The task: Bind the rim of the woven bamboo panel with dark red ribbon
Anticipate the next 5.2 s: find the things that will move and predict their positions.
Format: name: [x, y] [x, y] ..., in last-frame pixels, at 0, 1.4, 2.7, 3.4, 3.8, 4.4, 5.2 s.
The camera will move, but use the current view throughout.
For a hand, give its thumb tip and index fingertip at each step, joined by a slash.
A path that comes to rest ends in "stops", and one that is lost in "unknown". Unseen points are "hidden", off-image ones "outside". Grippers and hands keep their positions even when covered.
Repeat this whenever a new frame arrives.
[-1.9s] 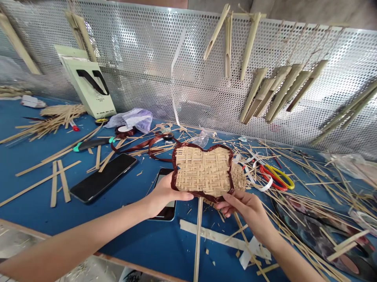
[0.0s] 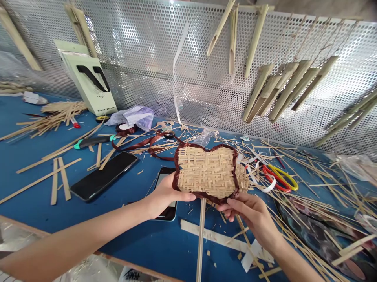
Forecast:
left hand: [196, 199]/[195, 173] [196, 201]/[197, 174] [196, 202]/[198, 174] [196, 202]/[197, 173] [177, 166]/[189, 166] [197, 201]/[201, 198] [192, 194]/[199, 185]
right hand: [229, 198]/[223, 205] [229, 198]/[224, 211] [234, 193]/[230, 204] [229, 197]/[224, 205] [233, 194]/[229, 201] [234, 196]/[227, 202] [236, 195]/[233, 198]

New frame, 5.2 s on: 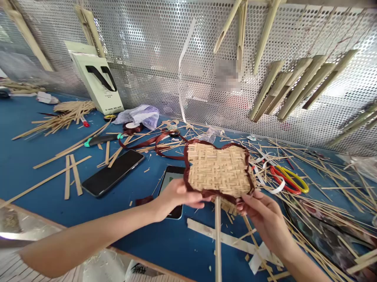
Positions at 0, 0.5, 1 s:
woven bamboo fan with dark red rim: [218, 170] [240, 153] [215, 139]
left hand: [200, 193]/[207, 185] [178, 162]/[183, 155] [201, 169]/[204, 159]
right hand: [245, 196]/[241, 199] [254, 186]/[252, 185] [230, 170]/[227, 170]

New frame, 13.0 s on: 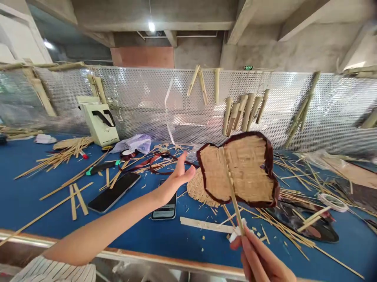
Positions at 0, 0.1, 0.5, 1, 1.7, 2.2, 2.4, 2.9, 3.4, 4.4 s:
woven bamboo fan with dark red rim: hidden hidden [229, 166] [240, 191] [235, 192] [243, 198] [247, 201] [252, 209] [251, 210] [246, 210]
left hand: [192, 168]/[189, 152] [205, 181]/[210, 151] [234, 194]/[233, 172] [227, 212]/[231, 187] [228, 219]/[226, 194] [213, 181]/[217, 185] [219, 189]/[218, 195] [222, 202]/[225, 203] [223, 205]/[228, 203] [219, 201]/[221, 202]

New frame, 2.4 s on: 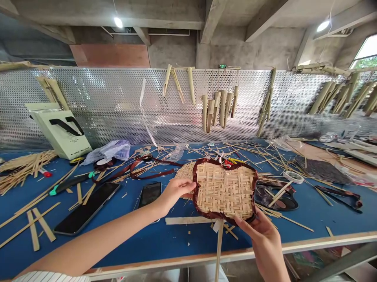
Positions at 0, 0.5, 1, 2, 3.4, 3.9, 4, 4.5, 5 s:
woven bamboo fan with dark red rim: [224, 190] [228, 197] [227, 197] [224, 198] [218, 195] [217, 197] [217, 198] [217, 196] [217, 191]
left hand: [198, 184]/[199, 190] [201, 196]/[205, 196] [201, 198]/[207, 196] [199, 195]/[202, 196] [199, 196]/[200, 192] [199, 198]/[200, 196] [199, 198]/[200, 196] [199, 196]/[200, 194] [198, 194]/[200, 192]
right hand: [237, 217]/[242, 201] [242, 222]/[245, 208] [240, 223]/[242, 208] [240, 222]/[240, 208] [247, 162]/[237, 167] [239, 176]/[234, 173] [238, 178]/[234, 173] [243, 169]/[232, 168] [240, 172]/[235, 176]

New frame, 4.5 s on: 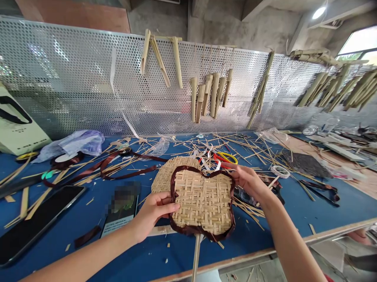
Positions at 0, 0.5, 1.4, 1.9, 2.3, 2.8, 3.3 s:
woven bamboo fan with dark red rim: [203, 202] [202, 197] [208, 197] [205, 211] [203, 206] stops
left hand: [181, 204]/[183, 200] [180, 202]/[183, 197] [172, 187]/[181, 186] [189, 176]/[191, 174] [190, 167]/[190, 172] [190, 170]/[190, 170] [184, 170]/[186, 170]
right hand: [233, 170]/[221, 167] [230, 173]/[224, 177] [233, 172]/[231, 178] [226, 178]/[226, 186] [226, 178]/[224, 183] [225, 177]/[222, 182] [225, 178]/[221, 182]

